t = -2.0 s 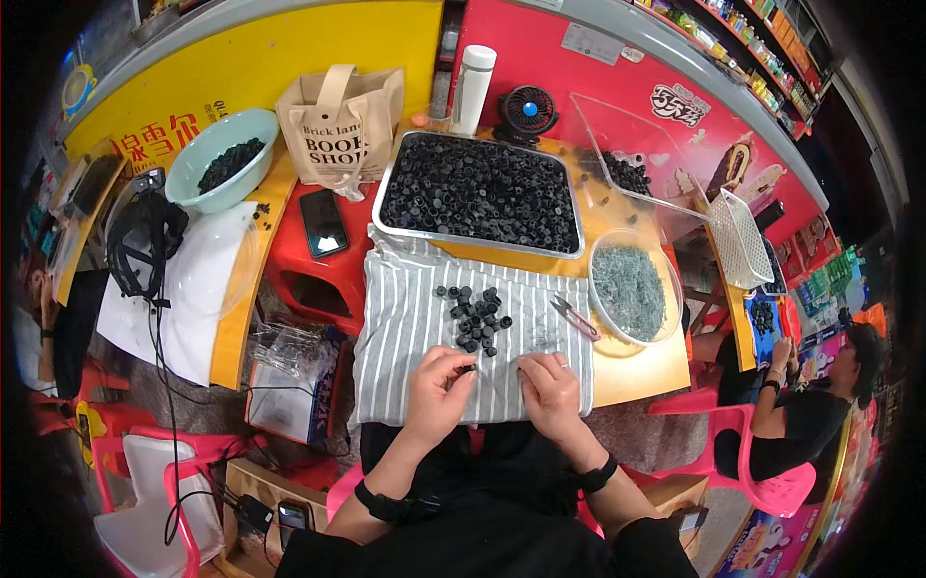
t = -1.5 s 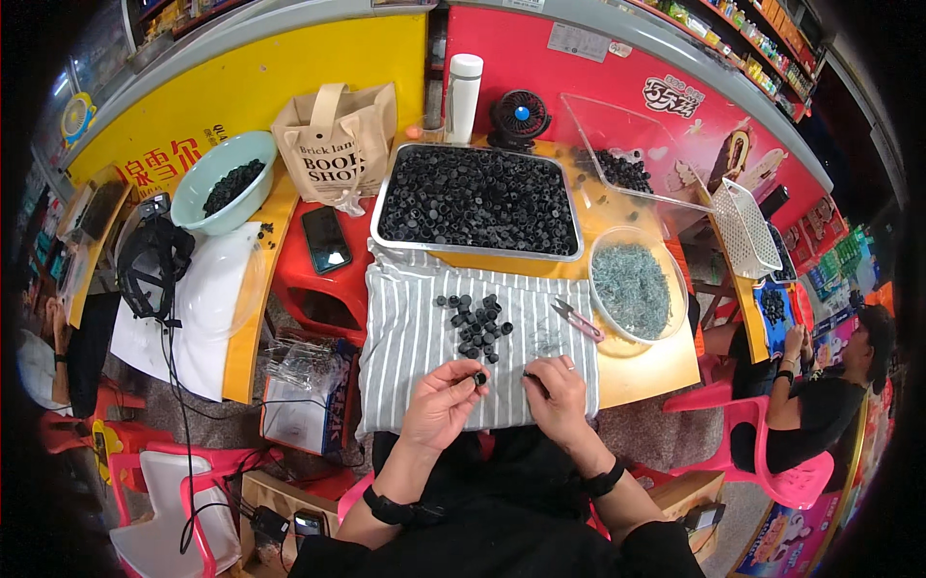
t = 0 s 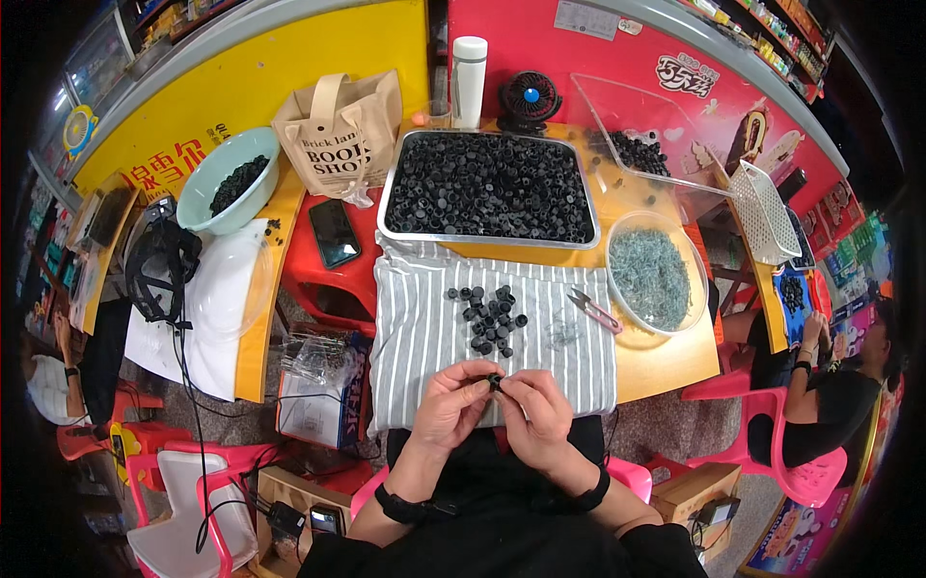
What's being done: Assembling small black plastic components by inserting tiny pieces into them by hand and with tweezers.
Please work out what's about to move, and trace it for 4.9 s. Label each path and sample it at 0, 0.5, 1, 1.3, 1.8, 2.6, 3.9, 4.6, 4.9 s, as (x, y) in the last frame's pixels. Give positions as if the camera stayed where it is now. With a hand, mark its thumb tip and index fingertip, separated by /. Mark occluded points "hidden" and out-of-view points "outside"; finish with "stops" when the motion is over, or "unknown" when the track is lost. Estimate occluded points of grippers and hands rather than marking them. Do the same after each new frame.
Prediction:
left hand: (482, 383)/(491, 366) (483, 384)/(491, 369) (485, 383)/(494, 374) (485, 384)/(494, 375) (486, 384)/(497, 374) (500, 391)/(508, 375) (482, 362)/(487, 354) (488, 369)/(500, 351) (484, 382)/(498, 367)
right hand: (500, 394)/(507, 385) (501, 396)/(508, 390) (500, 397)/(499, 390) (501, 396)/(500, 390) (498, 391)/(509, 389) (506, 391)/(515, 400) (552, 312)/(551, 293) (512, 398)/(504, 378) (505, 393)/(506, 376)

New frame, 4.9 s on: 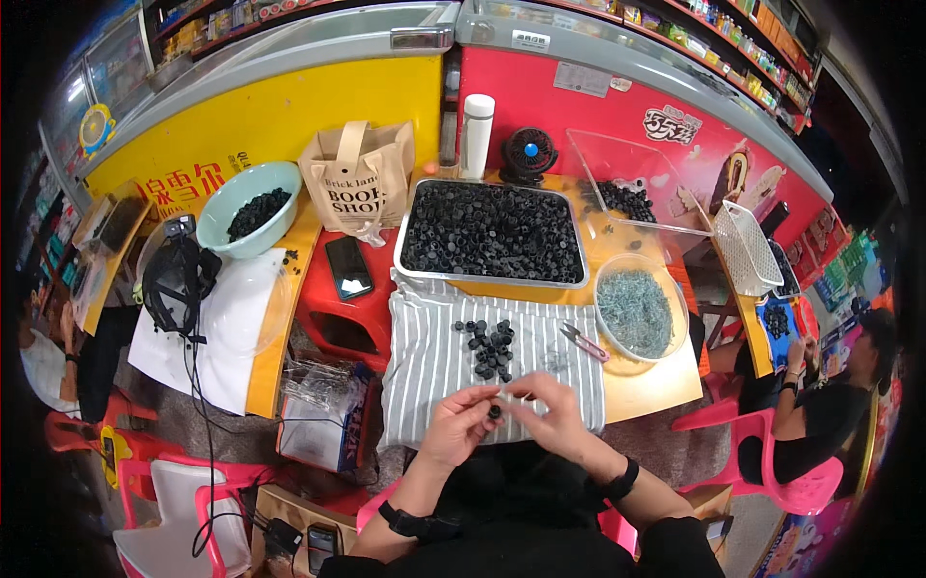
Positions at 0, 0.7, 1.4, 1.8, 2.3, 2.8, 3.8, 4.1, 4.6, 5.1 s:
small black plastic cap: (495, 412) (473, 397) (479, 389) (489, 390) (494, 397) stops
small black plastic insert: hidden (510, 384) (536, 386) (546, 401) (546, 401) (546, 401) hidden hidden (553, 400) hidden
left hand: (487, 404)/(500, 391) (461, 393)/(469, 384) (468, 389)/(477, 379) (479, 392)/(487, 379) (484, 400)/(492, 387) (486, 399)/(492, 389) (487, 400)/(493, 388) (486, 396)/(494, 387) (484, 393)/(493, 381) (487, 402)/(493, 386)
right hand: (506, 412)/(508, 396) (512, 389)/(523, 384) (533, 393)/(543, 391) (559, 386)/(562, 384) (550, 380)/(553, 377) (561, 382)/(558, 376) (554, 404)/(550, 398) (551, 407)/(545, 394) (551, 409)/(559, 390) (544, 403)/(547, 397)

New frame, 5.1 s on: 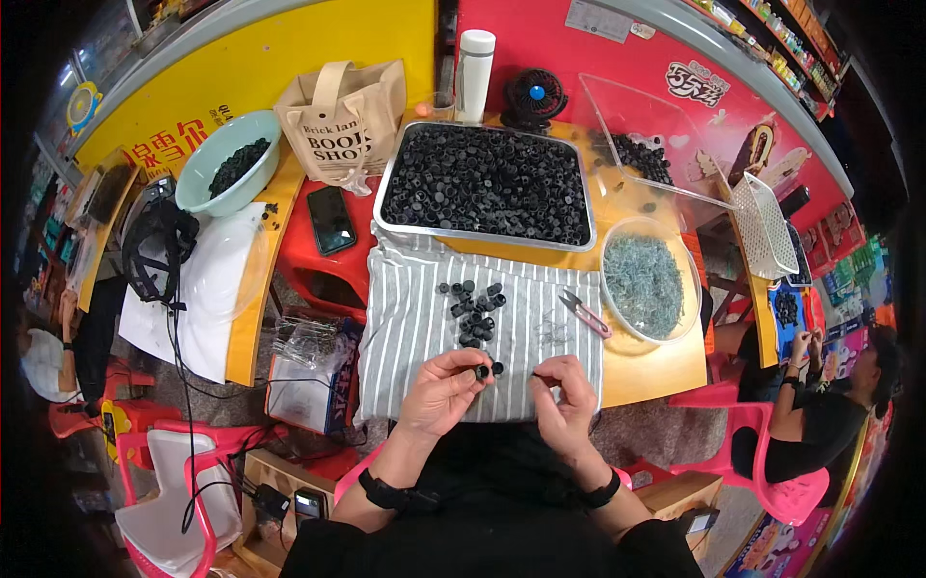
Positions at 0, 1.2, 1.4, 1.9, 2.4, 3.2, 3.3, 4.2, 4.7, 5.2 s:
left hand: (470, 377)/(477, 359) (472, 381)/(478, 362) (473, 380)/(477, 363) (471, 376)/(478, 360) (472, 375)/(478, 362) (476, 375)/(487, 370) (476, 375)/(486, 372) (483, 385)/(496, 370) (491, 383)/(502, 366) (493, 385)/(503, 367)
right hand: (534, 381)/(537, 375) (490, 389)/(497, 380) (490, 389)/(497, 382) (490, 387)/(499, 380) (485, 388)/(498, 384) (485, 389)/(494, 388) (485, 387)/(494, 388) (486, 383)/(501, 382) (494, 383)/(503, 385) (498, 382)/(505, 390)

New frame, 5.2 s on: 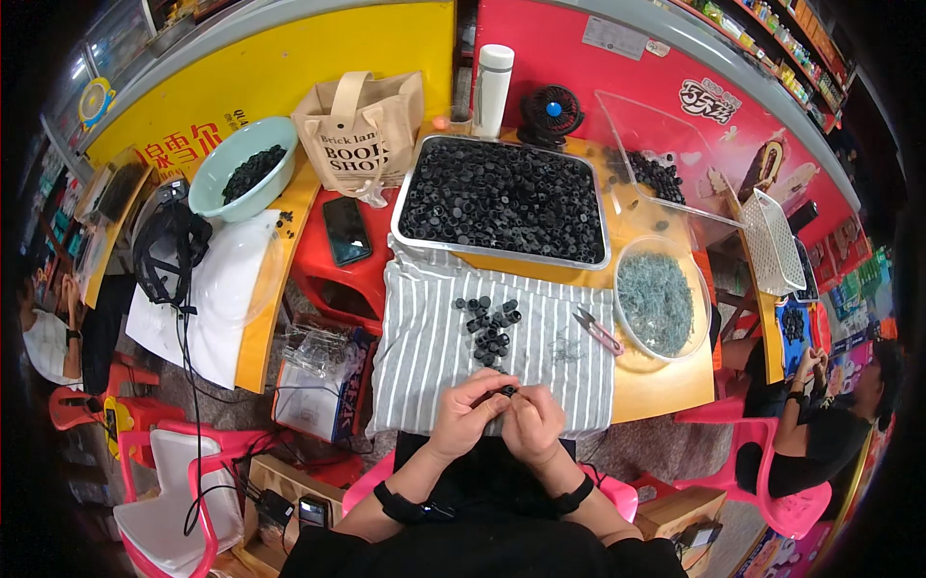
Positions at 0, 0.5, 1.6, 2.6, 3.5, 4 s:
left hand: (506, 400)/(516, 383) (503, 398)/(508, 370) (460, 373)/(471, 392) (468, 374)/(477, 385) (473, 391)/(484, 373) (471, 385)/(482, 361)
right hand: (511, 397)/(517, 406) (506, 392)/(515, 379) (516, 368)/(520, 359) (562, 389)/(570, 376) (499, 380)/(502, 381) (568, 383)/(569, 381)

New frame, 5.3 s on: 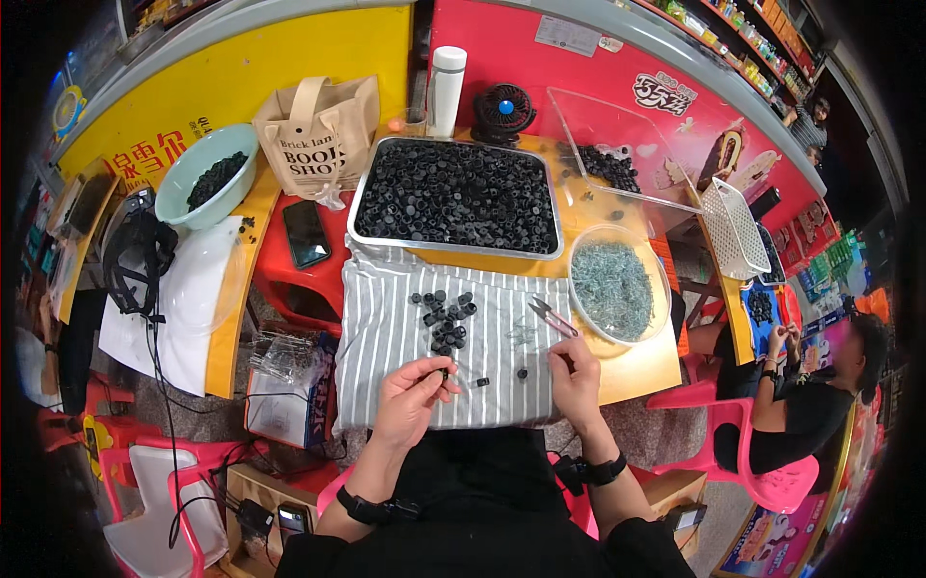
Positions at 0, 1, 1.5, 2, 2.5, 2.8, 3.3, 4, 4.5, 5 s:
small black plastic cap: (443, 374) (441, 373) (443, 375) (443, 375) (471, 373) (472, 376) stops
left hand: (437, 375)/(449, 362) (438, 380)/(444, 360) (440, 381)/(446, 363) (438, 383)/(444, 364) (459, 378)/(466, 358) (460, 380)/(467, 362) (462, 381)/(470, 366) (463, 380)/(470, 369) (463, 380)/(471, 373) (466, 382)/(478, 374)
right hand: (553, 357)/(552, 354) (533, 372)/(534, 370) (527, 381)/(523, 373) (522, 390)/(520, 373) (527, 384)/(529, 376) (491, 394)/(495, 383) (481, 389)/(487, 378) (477, 392)/(487, 386) (472, 392)/(486, 388) (471, 385)/(488, 381)

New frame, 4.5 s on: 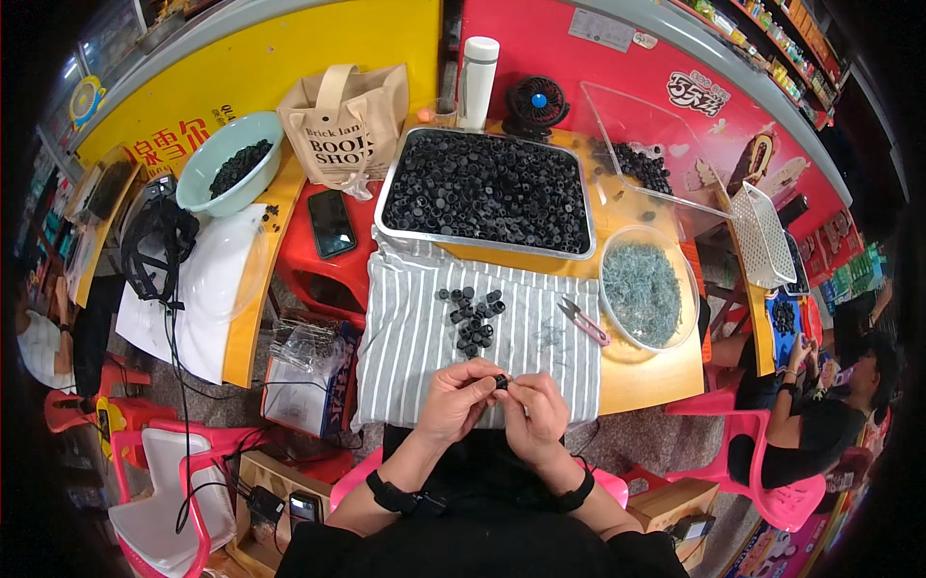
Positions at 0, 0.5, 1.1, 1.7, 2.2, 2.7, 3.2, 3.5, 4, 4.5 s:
small black plastic cap: (501, 381) (503, 380) (503, 377) (503, 376) (691, 148) hidden hidden hidden hidden hidden
left hand: (488, 379)/(497, 373) (491, 381)/(503, 374) (503, 394)/(509, 372) (495, 390)/(493, 347) (507, 393)/(516, 382) (436, 364)/(444, 366) (457, 367)/(465, 362) (464, 371)/(474, 359) (472, 372)/(480, 354) (473, 377)/(482, 358)
right hand: (497, 392)/(511, 390) (496, 385)/(514, 383) (502, 382)/(514, 377) (508, 379)/(514, 360) (687, 167)/(698, 161) (471, 354)/(480, 348) (482, 376)/(485, 370) (483, 389)/(483, 379) (568, 358)/(570, 355) (564, 374)/(564, 371)

